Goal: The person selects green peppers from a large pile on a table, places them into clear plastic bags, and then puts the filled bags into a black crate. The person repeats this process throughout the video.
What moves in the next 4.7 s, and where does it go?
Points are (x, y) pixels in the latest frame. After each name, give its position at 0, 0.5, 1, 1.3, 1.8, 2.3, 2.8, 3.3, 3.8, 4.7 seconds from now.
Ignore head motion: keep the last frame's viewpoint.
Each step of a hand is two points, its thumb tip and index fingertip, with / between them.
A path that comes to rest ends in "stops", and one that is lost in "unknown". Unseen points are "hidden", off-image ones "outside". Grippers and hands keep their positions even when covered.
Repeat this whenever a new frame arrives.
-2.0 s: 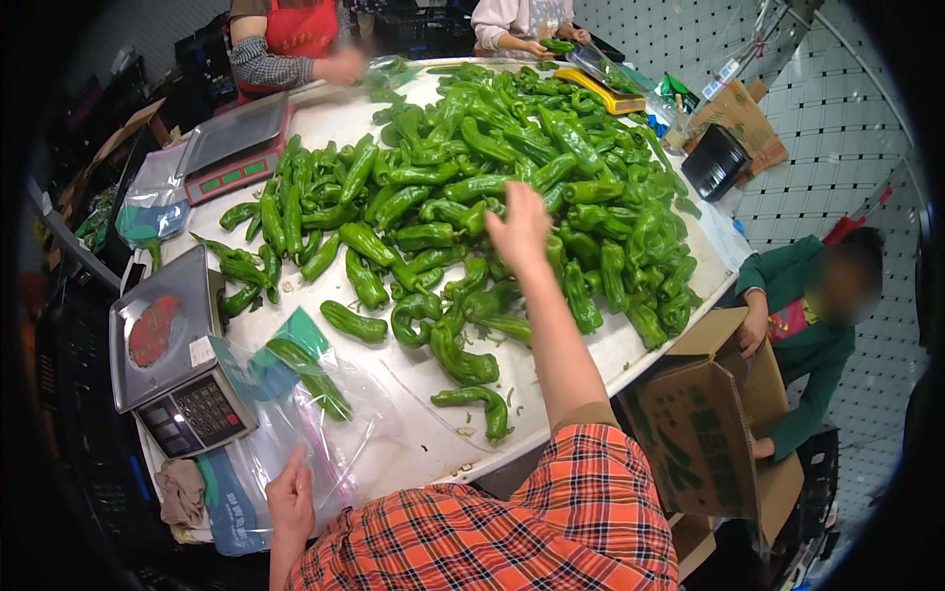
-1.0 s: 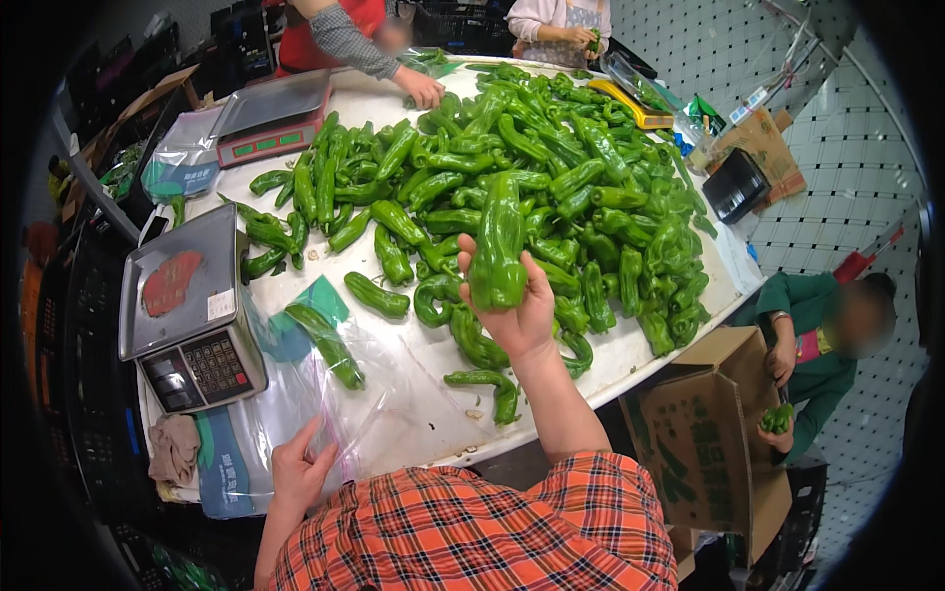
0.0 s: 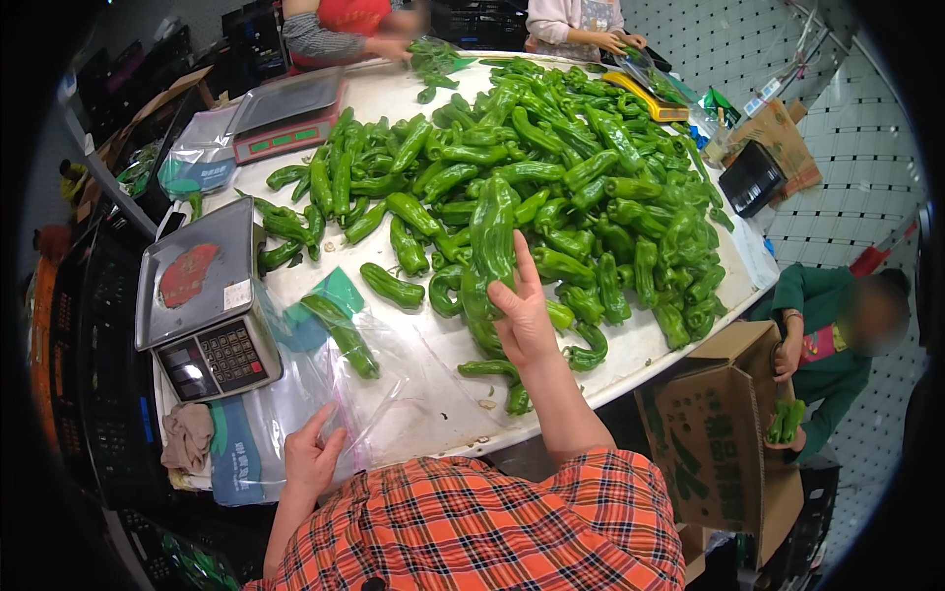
large green pepper: (493, 239) (461, 284) (387, 393) (314, 344) (313, 355) stops
large green pepper: (563, 266) (563, 266) (563, 266) (563, 266) (563, 266) (544, 243) (481, 258) (365, 363) (311, 335) (323, 352)
wrinkled green pepper: hidden hidden hidden hidden hidden hidden hidden (528, 277) (528, 277) (541, 261)
left hand: (343, 434)/(332, 407) (345, 428)/(333, 403) (351, 418)/(342, 392) (337, 419)/(333, 391) (323, 414)/(321, 395) (325, 418)/(325, 396) (329, 418)/(328, 394) (340, 399)/(342, 376) (329, 416)/(329, 394) (341, 441)/(321, 406)
right hand: (490, 286)/(512, 233) (469, 349)/(484, 280) (419, 427)/(410, 390) (317, 374)/(327, 341) (496, 308)/(493, 287) (567, 236)/(579, 214) (535, 260)/(511, 256) (392, 403)/(402, 370) (320, 390)/(296, 374) (577, 261)/(577, 254)

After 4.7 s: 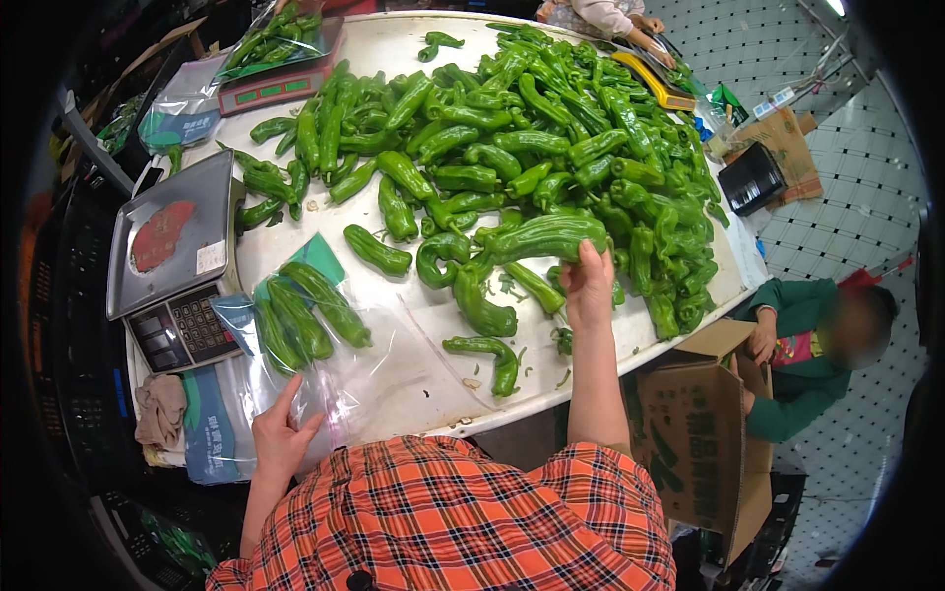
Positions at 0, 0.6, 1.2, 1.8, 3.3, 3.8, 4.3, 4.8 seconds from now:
clear plastic bag: (307, 328) (305, 332) (290, 331) (291, 328) (305, 329) (330, 315) stops
wrinkled green pepper: (543, 238) (473, 255) (379, 336) (384, 344) (302, 323) stops
curved green pepper: hidden hidden hidden hidden (575, 286) (575, 286) (552, 199) (480, 247)
left hand: (318, 419)/(298, 381) (319, 402)/(309, 411) (274, 350)/(308, 365) (278, 348)/(311, 357) (321, 407)/(326, 401) (301, 392)/(299, 377) (328, 396)/(322, 375) (340, 399)/(329, 379)
right hand: (581, 242)/(580, 234) (528, 262)/(498, 255) (437, 324)/(404, 327) (431, 347)/(401, 329) (335, 347)/(336, 282) (422, 307)/(416, 293) (548, 229)/(565, 206) (496, 305)/(515, 269)

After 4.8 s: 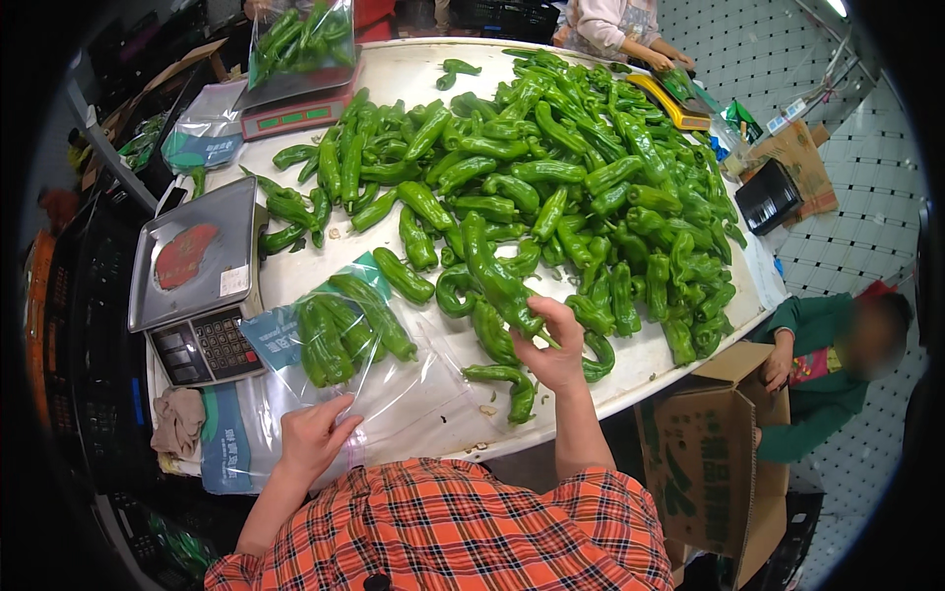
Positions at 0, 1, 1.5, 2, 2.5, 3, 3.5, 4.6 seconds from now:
slender green pepper: hidden hidden (557, 248) (565, 264) (563, 253) (390, 409) (283, 360) (294, 366)
left hand: (358, 421)/(348, 402) (344, 414)/(339, 403) (347, 414)/(345, 406) (349, 413)/(347, 407) (356, 416)/(349, 402) (359, 406)/(361, 396) (344, 413)/(345, 405) (333, 409)/(335, 405)
right hand: (512, 335)/(529, 300) (452, 233)/(479, 185) (570, 278)/(591, 256) (564, 270)/(586, 256) (572, 274)/(555, 264) (400, 411)/(388, 398) (306, 403)/(296, 364) (641, 287)/(664, 280)

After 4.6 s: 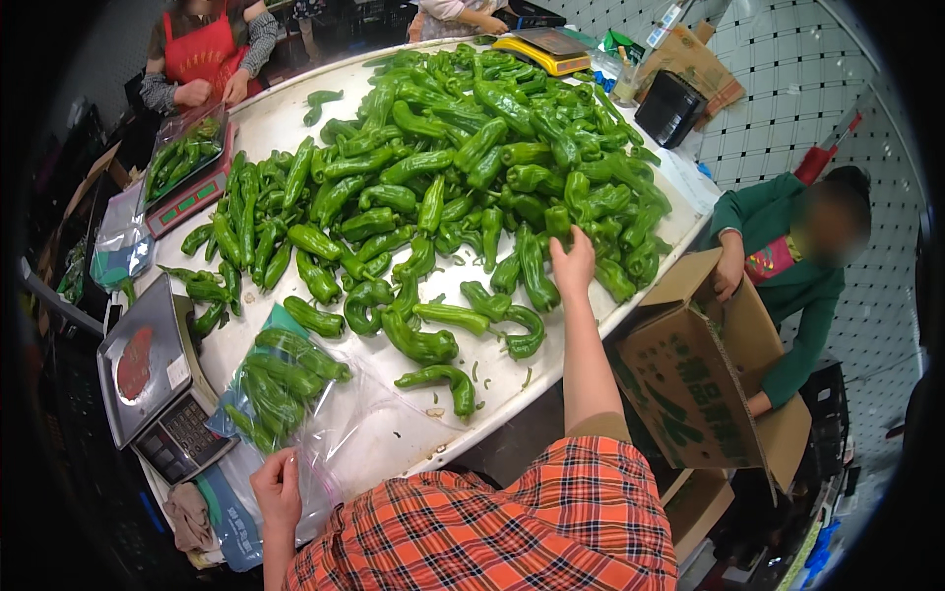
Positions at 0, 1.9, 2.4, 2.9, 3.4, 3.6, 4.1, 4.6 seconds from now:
stubby green pepper: hidden (420, 279) (416, 298) (329, 416) hidden hidden hidden hidden
ridged green pepper: hidden hidden hidden hidden hidden hidden (496, 169) (446, 138)
right hand: (550, 241)/(574, 226) (466, 277)/(424, 272) (453, 290)/(403, 302) (340, 438)/(338, 402) (320, 411)/(303, 380) (409, 272)/(404, 255) (516, 163)/(513, 152) (494, 109)/(492, 116)

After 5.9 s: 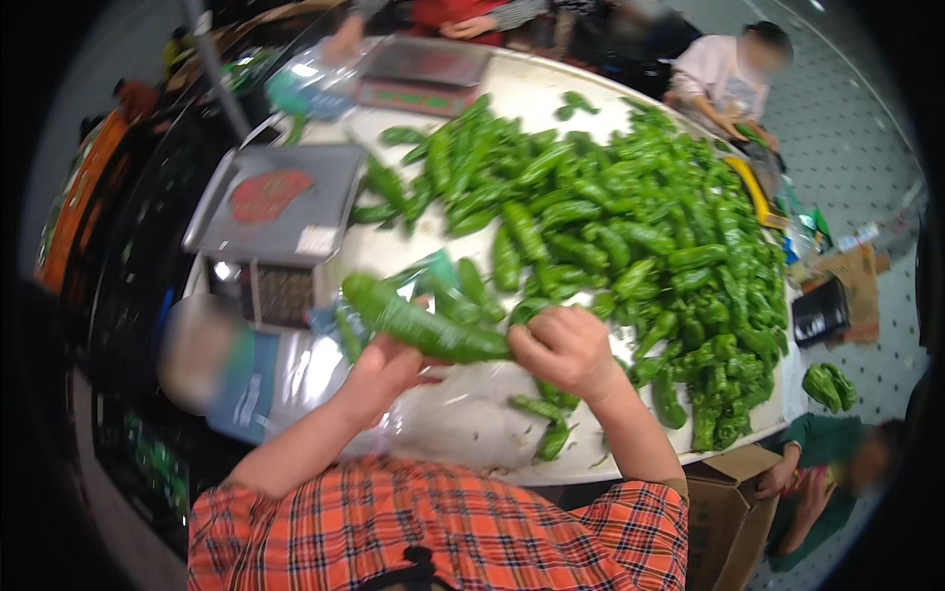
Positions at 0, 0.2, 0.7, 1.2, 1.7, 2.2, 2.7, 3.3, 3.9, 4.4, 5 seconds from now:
clear plastic bag: (431, 307) (431, 307) (431, 307) (431, 307) (431, 307) (431, 307) (431, 307) (403, 328) (396, 325) (392, 310) (402, 293)
ridged green pepper: (532, 313) (503, 346) (488, 363) (411, 405) (573, 571) hidden hidden hidden hidden hidden hidden
long green pepper: (424, 325) (368, 335) (370, 345) (430, 457) (486, 565) (498, 574) outside hidden hidden hidden hidden
thick green pepper: hidden hidden hidden hidden hidden hidden hidden hidden (708, 346) (626, 465) hidden
left hand: (416, 362)/(417, 313) (354, 357)/(357, 319) (333, 367)/(346, 344) (382, 382)/(413, 385) (478, 446)/(488, 450) (484, 448)/(490, 452) (497, 467)/(500, 465) (399, 430)/(408, 418) (378, 408)/(380, 368) (383, 385)/(385, 373) (413, 383)/(420, 375)
right hand: (533, 337)/(530, 326) (498, 349)/(503, 324) (517, 316)/(533, 294) (430, 443)/(431, 413) (566, 587)/(571, 582) outside outside (623, 418)/(630, 409) (696, 344)/(721, 343) (630, 465)/(650, 464) outside

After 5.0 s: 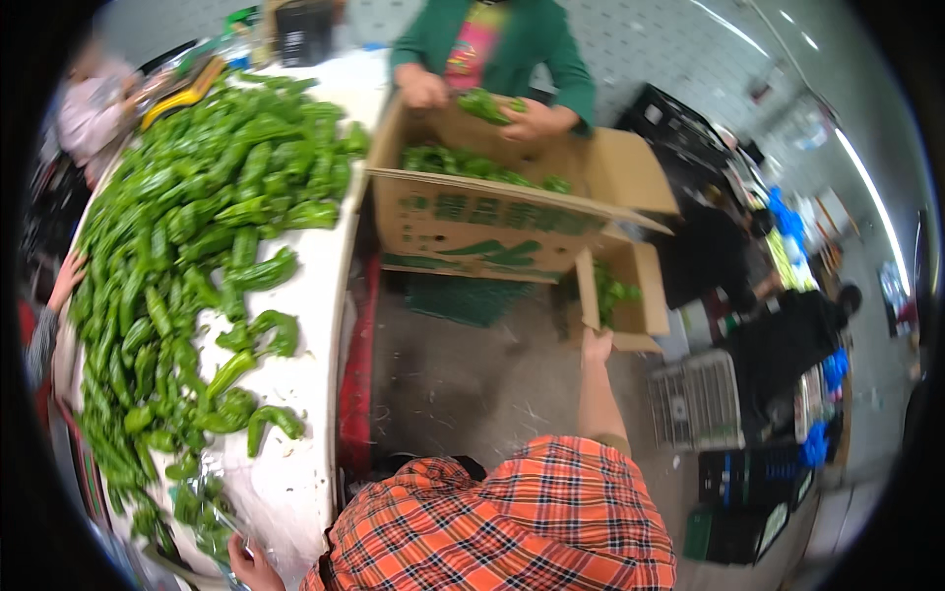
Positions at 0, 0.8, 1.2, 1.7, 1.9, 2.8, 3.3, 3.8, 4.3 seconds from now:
clear plastic bag: (210, 514) (235, 526) (236, 523) (232, 522) (227, 519) (229, 522) (232, 517) (173, 499) (178, 583)
broad green pepper: hidden (264, 206) (264, 206) (239, 244) (207, 308) (249, 545) hidden hidden hidden
left hand: (251, 534)/(244, 528) (270, 558)/(260, 553) (272, 561)/(262, 555) (271, 558)/(244, 547) (261, 558)/(245, 545) (268, 550)/(253, 540) (278, 552)/(261, 540) outside/(257, 590) outside
right hand: (584, 327)/(601, 329) (257, 258)/(258, 228) (276, 241)/(271, 214) (264, 233)/(244, 257) (237, 280)/(213, 323) (265, 545)/(249, 531) (243, 540)/(233, 530) unknown

